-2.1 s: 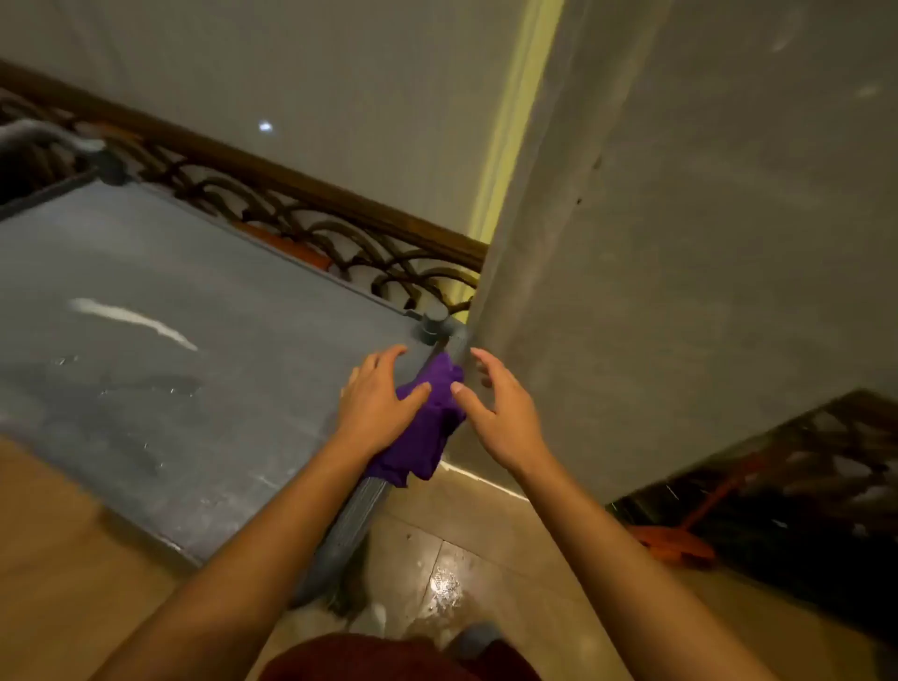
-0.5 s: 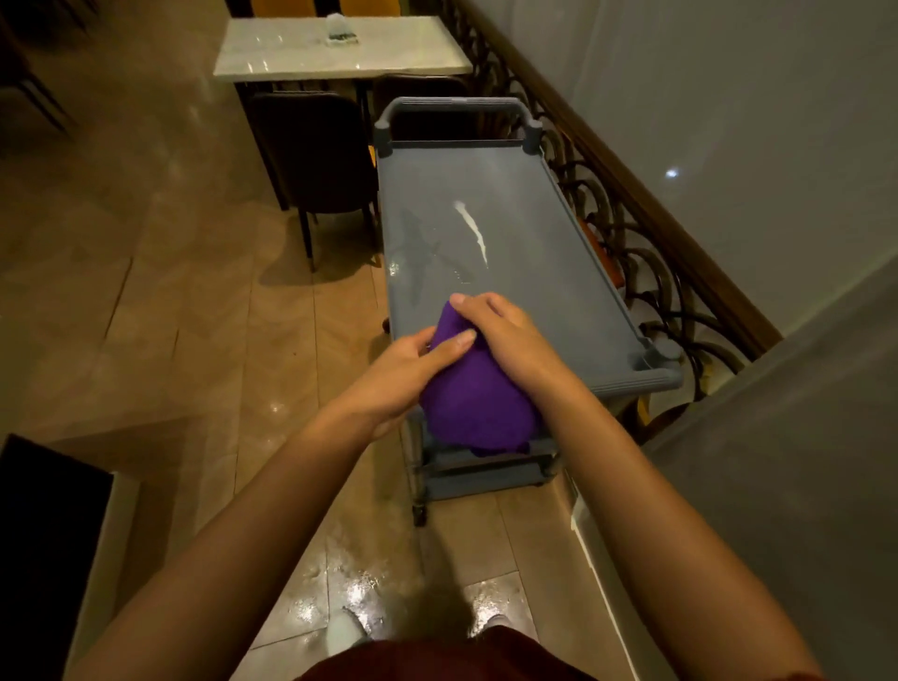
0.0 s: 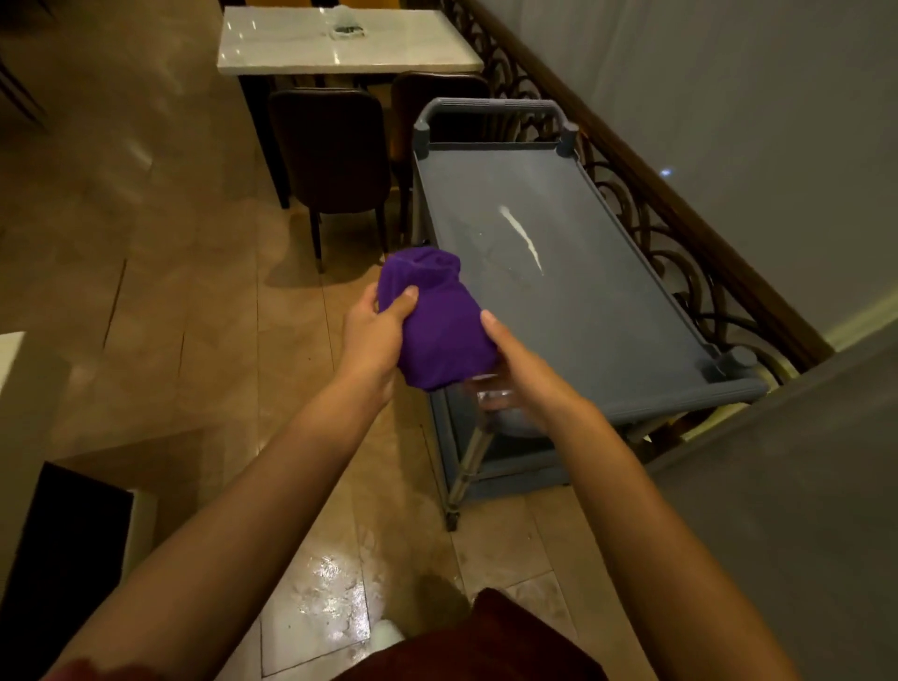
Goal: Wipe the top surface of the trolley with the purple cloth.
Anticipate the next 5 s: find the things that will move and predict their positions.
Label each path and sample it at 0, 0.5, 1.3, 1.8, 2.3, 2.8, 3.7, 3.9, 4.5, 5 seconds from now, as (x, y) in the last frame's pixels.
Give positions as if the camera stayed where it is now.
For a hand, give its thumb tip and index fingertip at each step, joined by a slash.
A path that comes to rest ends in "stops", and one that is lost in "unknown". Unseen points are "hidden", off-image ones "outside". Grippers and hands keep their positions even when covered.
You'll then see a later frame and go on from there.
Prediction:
purple cloth: (435, 317) (396, 246) (432, 158) (510, 191) (567, 278) (566, 277) (506, 197) (515, 199) (484, 171) (474, 192)
left hand: (413, 286)/(404, 272) (366, 237)/(353, 233) (439, 145)/(436, 150) (501, 203)/(512, 203) (485, 200)/(496, 185) (459, 190)/(480, 172) (445, 183)/(469, 168) (434, 179)/(456, 163) stops
right hand: (484, 313)/(464, 337) (405, 221)/(410, 219) (454, 155)/(466, 170) (530, 188)/(533, 212) (561, 273)/(599, 292) (560, 276)/(586, 281) (498, 198)/(517, 194) (514, 203)/(537, 206) (477, 179)/(492, 169) (461, 201)/(469, 194)

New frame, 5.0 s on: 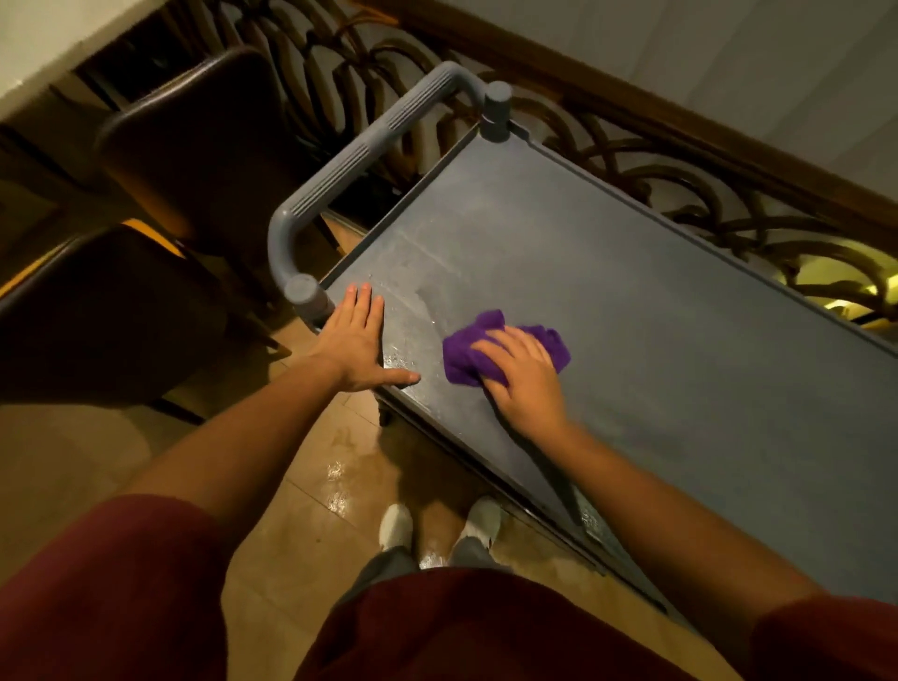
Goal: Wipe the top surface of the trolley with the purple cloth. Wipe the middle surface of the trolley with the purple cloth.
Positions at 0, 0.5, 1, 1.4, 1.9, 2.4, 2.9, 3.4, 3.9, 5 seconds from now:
purple cloth: (498, 350) (495, 368) (560, 431) (610, 475) (805, 551) (638, 494) (477, 404) (513, 396) (529, 630) (563, 520)
left hand: (419, 376)/(379, 292) (418, 380)/(405, 293) (449, 366)/(449, 315) (452, 366)/(448, 321) (494, 402)/(476, 346) (502, 409)/(482, 356) (426, 370)/(406, 331) (477, 340)/(464, 305) (540, 602)/(555, 566) (577, 509)/(584, 506)
right hand: (484, 373)/(479, 345) (470, 392)/(477, 356) (541, 457)/(555, 421) (612, 525)/(611, 476) (788, 558)/(829, 529) (618, 500)/(646, 466) (465, 422)/(484, 381) (502, 409)/(535, 357) (570, 666)/(618, 610) (576, 517)/(607, 513)

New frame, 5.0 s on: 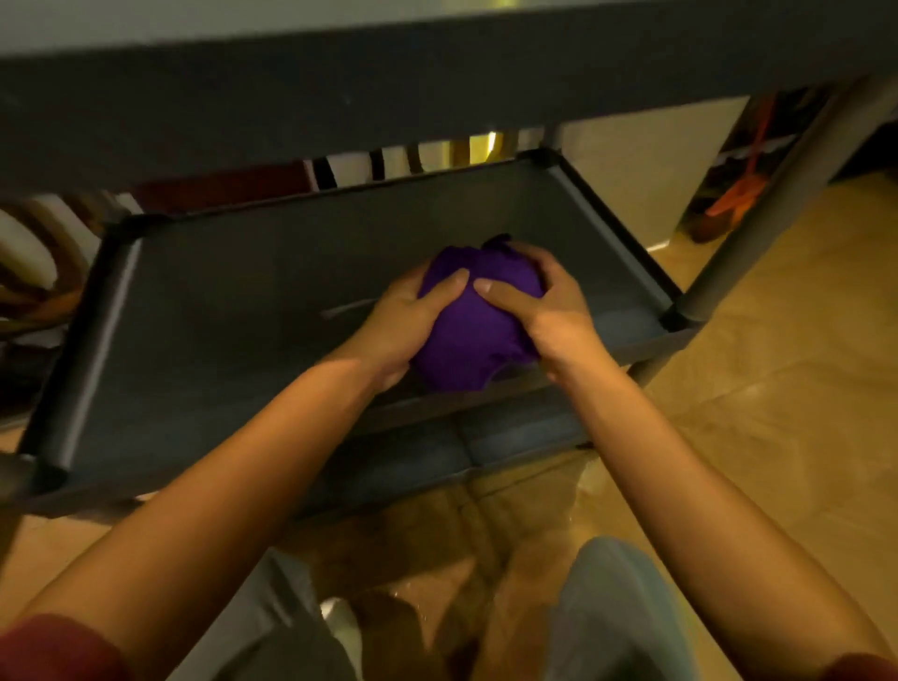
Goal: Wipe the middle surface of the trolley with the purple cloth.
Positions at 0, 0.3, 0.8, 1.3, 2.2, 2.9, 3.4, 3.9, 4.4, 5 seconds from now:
purple cloth: (474, 317) (454, 311) (440, 303) (519, 218) (523, 212) (191, 280) (241, 321) (374, 282) (563, 254) (584, 256)
left hand: (466, 276)/(469, 266) (432, 279)/(416, 263) (424, 258)/(407, 242) (400, 244)/(393, 211) (262, 349)/(226, 321) (198, 396)/(149, 380) (187, 407)/(143, 384) (261, 372)/(223, 350) (244, 372)/(222, 374) (213, 397)/(188, 371)
right hand: (476, 286)/(500, 247) (480, 291)/(487, 276) (449, 263)/(482, 226) (515, 195)/(520, 182) (515, 205)/(527, 200) (179, 290)/(169, 293) (252, 343)/(233, 319) (385, 301)/(374, 278) (562, 273)/(574, 241) (580, 275)/(590, 241)

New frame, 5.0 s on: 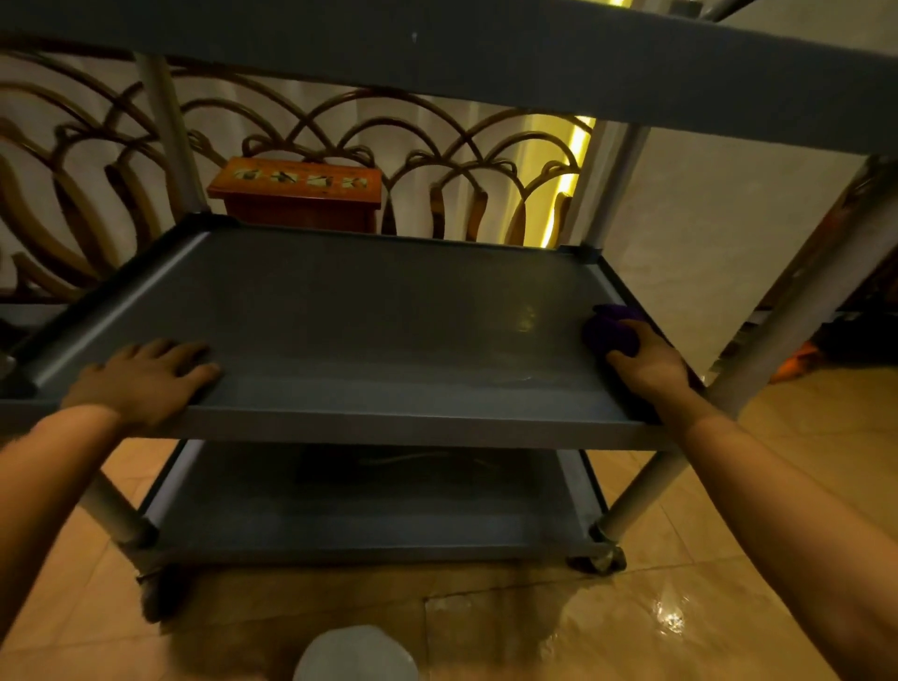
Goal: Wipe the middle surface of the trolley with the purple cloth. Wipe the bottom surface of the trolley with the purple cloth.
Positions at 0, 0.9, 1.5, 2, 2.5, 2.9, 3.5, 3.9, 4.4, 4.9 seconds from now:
purple cloth: (615, 337) (566, 354) (268, 332) (230, 354) (506, 365) (301, 356) (606, 363) (508, 380) (423, 562) (427, 522)
left hand: (210, 371)/(199, 343) (187, 360)/(176, 346) (126, 389)/(99, 359) (158, 436)/(112, 346) (165, 427)/(135, 353) (194, 419)/(160, 358) (191, 420)/(163, 369) (229, 480)/(202, 399) (289, 557)/(263, 487) (328, 515)/(323, 460)
right hand: (607, 353)/(623, 325) (555, 366)/(561, 349) (210, 358)/(231, 330) (243, 389)/(241, 350) (510, 384)/(520, 353) (334, 381)/(321, 344) (629, 389)/(638, 356) (506, 390)/(529, 361) (423, 600)/(449, 579) (426, 548)/(444, 532)

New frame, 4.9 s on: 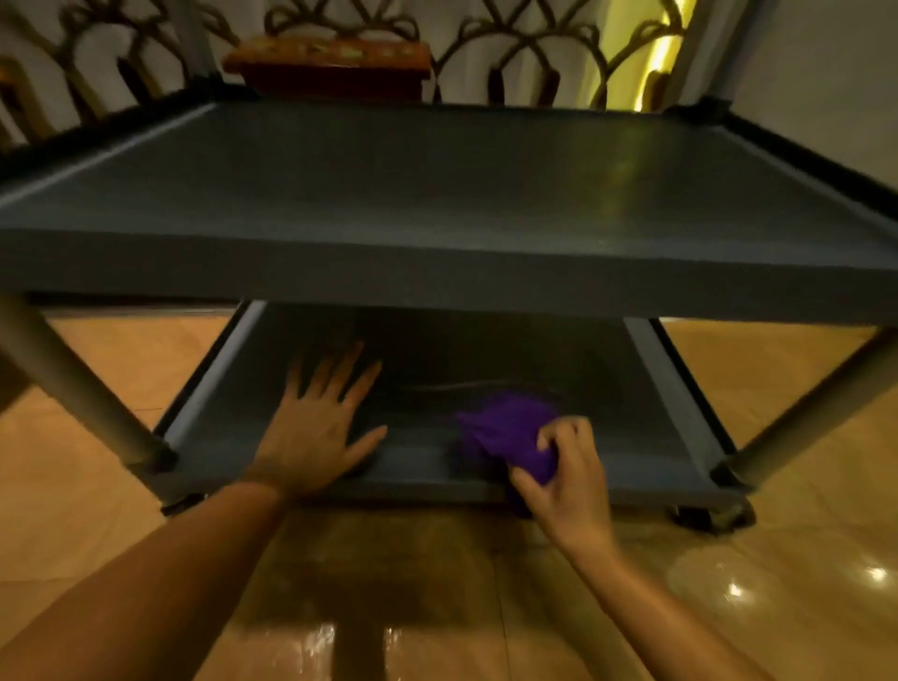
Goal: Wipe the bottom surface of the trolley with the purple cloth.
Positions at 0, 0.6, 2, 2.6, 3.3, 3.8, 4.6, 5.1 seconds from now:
purple cloth: (512, 437) (596, 381) (539, 364) (445, 331) (300, 376) (281, 432) (370, 420) (620, 426)
left hand: (382, 424)/(374, 359) (352, 405)/(321, 351) (290, 432)/(271, 392) (270, 438)/(255, 400) (247, 476)/(223, 423) (253, 482)/(213, 422) (323, 453)/(296, 423) (333, 459)/(300, 429)
right hand: (510, 471)/(537, 450) (596, 388)/(624, 371) (536, 364)/(548, 340) (451, 340)/(462, 321) (286, 383)/(308, 357) (304, 453)/(287, 427) (383, 443)/(386, 401) (638, 433)/(659, 417)

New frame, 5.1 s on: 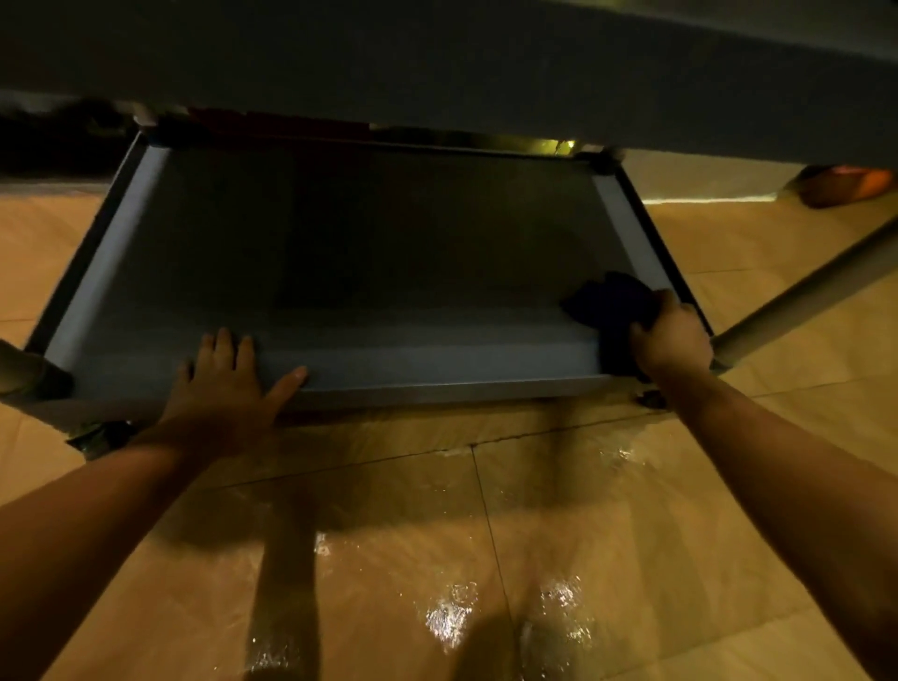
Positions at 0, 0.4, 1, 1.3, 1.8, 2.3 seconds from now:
purple cloth: (617, 315) (552, 351) hidden hidden hidden hidden
left hand: (298, 372)/(247, 339) (397, 385)/(374, 340) unknown
right hand: (638, 321)/(659, 303) (560, 345)/(583, 321) unknown

